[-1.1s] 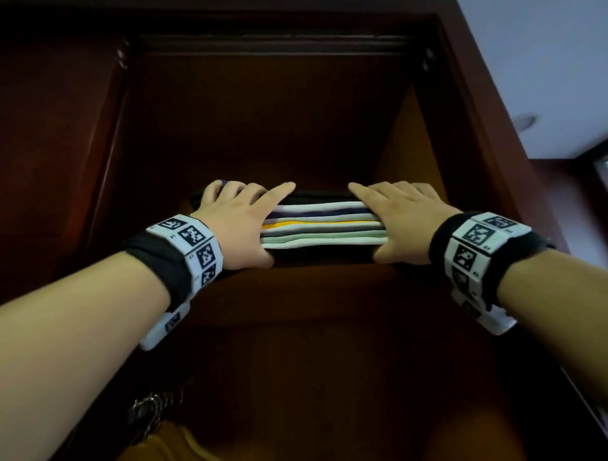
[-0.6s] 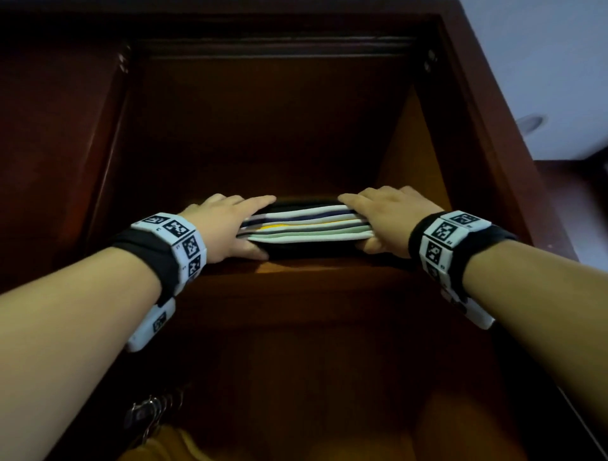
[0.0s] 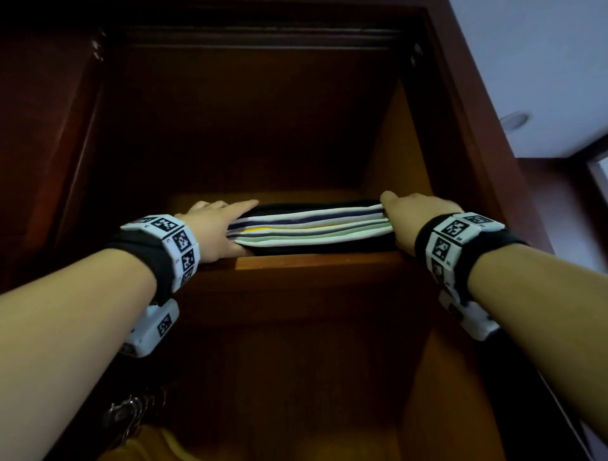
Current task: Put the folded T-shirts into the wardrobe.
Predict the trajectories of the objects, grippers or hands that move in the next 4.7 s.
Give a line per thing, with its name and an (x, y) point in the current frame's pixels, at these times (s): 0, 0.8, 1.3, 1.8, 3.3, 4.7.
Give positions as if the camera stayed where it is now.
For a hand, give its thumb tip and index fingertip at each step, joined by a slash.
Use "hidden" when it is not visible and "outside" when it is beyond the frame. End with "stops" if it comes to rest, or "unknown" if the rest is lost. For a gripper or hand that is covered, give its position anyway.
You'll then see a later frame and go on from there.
stack of folded T-shirts: (309, 226) (306, 228) (292, 232) (282, 234) (294, 231) (282, 232)
left hand: (252, 247)/(254, 194) (273, 245)/(261, 200) (235, 229)/(238, 206) (218, 229)/(227, 214) (233, 237)/(205, 199) (261, 261)/(255, 252)
right hand: (405, 233)/(395, 209) (381, 234)/(370, 235) (360, 237)/(372, 247) (349, 240)/(338, 235) (370, 204)/(367, 201) (334, 244)/(345, 265)

